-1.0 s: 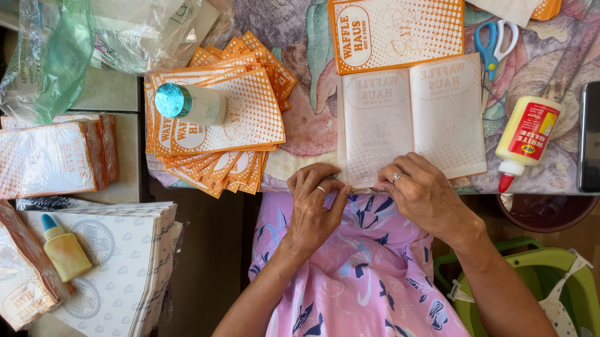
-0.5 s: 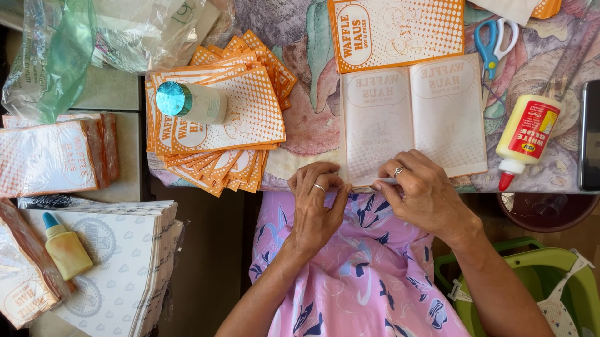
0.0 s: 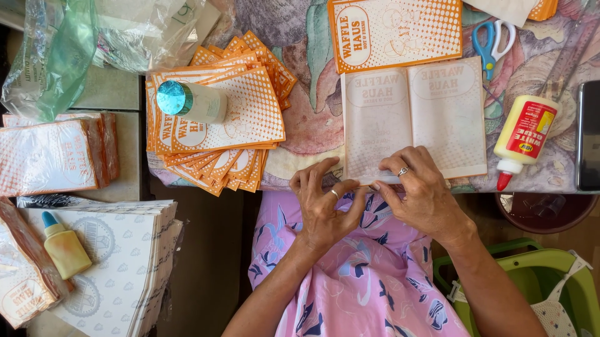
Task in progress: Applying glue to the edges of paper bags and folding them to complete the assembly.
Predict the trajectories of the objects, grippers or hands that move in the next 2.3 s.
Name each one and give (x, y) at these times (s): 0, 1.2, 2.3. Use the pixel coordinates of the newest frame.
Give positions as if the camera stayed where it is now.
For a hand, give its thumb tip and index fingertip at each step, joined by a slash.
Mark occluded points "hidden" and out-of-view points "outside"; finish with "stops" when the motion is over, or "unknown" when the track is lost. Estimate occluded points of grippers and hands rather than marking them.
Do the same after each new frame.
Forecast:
left hand: (362, 184)/(357, 188) (344, 177)/(338, 170) (374, 181)/(335, 167)
right hand: (377, 180)/(380, 168) (437, 163)/(428, 158) (390, 186)/(381, 182)

